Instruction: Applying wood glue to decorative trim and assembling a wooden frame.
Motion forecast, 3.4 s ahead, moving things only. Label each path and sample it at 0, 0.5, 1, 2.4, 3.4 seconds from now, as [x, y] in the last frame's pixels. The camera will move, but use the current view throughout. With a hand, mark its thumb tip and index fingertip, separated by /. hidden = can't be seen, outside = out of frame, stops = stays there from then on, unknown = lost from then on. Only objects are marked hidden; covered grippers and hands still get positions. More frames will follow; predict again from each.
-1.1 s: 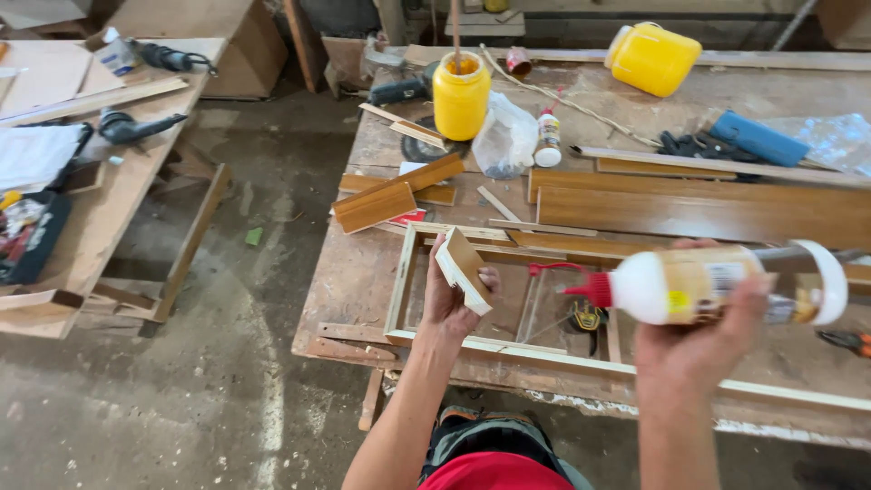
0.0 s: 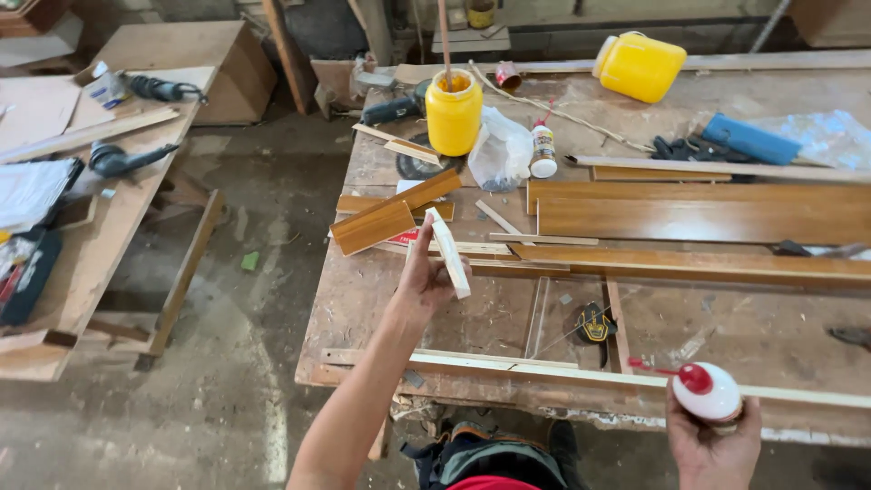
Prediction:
white glue bottle with red cap: [708, 396] [762, 328] [746, 325] [770, 326] [770, 326]
short mitered wooden trim piece: [448, 253] [498, 227] [512, 231] [513, 209] [526, 258]
left hand: [423, 214]/[451, 244] [485, 193]/[497, 213] [500, 191]/[511, 210] [495, 186]/[500, 193] [538, 271]/[482, 251]
right hand: [751, 395]/[725, 374] [772, 323]/[737, 300] [735, 307]/[722, 298] [682, 341]/[663, 343] [581, 306]/[592, 255]

